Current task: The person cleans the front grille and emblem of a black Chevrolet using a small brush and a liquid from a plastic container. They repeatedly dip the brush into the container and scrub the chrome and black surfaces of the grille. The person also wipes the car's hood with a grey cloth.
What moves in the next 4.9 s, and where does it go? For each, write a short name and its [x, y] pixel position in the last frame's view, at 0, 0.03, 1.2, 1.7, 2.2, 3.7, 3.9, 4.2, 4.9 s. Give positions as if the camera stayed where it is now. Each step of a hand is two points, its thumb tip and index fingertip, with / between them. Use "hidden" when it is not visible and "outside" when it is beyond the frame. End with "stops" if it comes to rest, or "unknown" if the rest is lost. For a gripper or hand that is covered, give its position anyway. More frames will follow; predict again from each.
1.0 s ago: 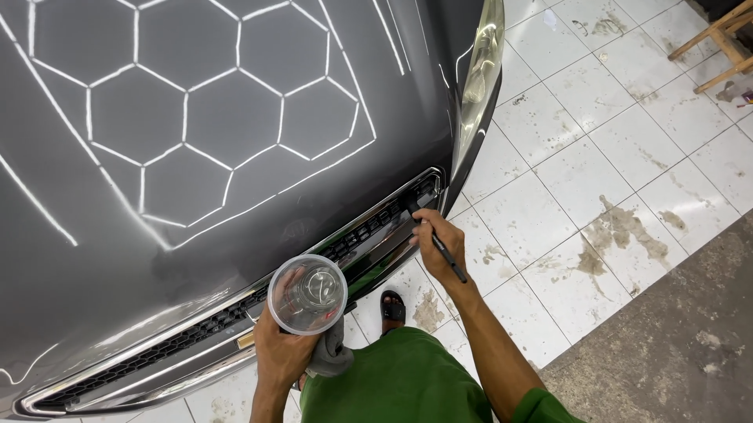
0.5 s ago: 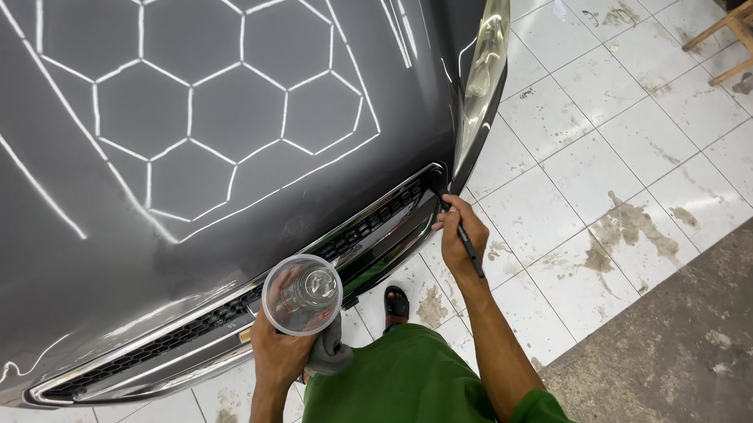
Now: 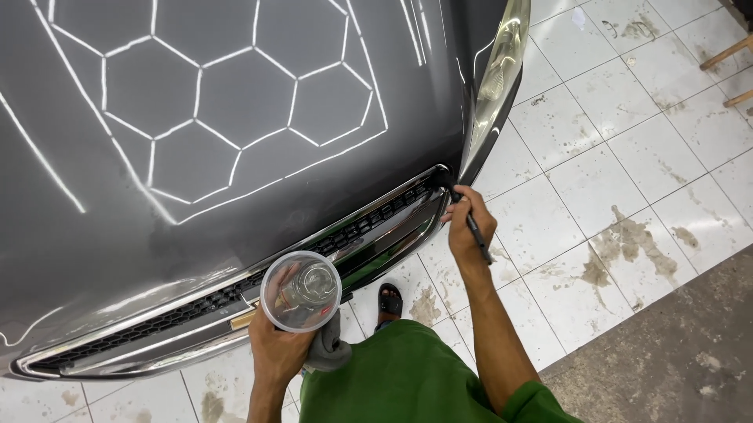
clear plastic cup: [301, 291] [303, 290] [321, 288] [311, 288] [311, 288] [311, 293] [306, 297] [297, 300] [281, 314]
small black detailing brush: [468, 219] [466, 222] [455, 227] [463, 225] [451, 237] [405, 274] [408, 266] [396, 283] [381, 294]
grey cloth: [329, 348] [331, 346] [351, 343] [340, 343] [339, 343] [339, 348] [338, 350] [333, 351] [323, 363]
left hand: [330, 312]/[290, 265] [333, 312]/[293, 265] [350, 307]/[310, 262] [341, 308]/[300, 263] [339, 308]/[299, 261] [341, 313]/[295, 269] [337, 315]/[292, 273] [329, 318]/[280, 277] [313, 326]/[267, 300]
right hand: [465, 199]/[455, 188] [459, 202]/[448, 191] [453, 210]/[440, 201] [455, 202]/[442, 192] [446, 220]/[433, 211] [394, 254]/[381, 246] [404, 250]/[393, 239] [385, 261]/[375, 251] [369, 278]/[357, 266]

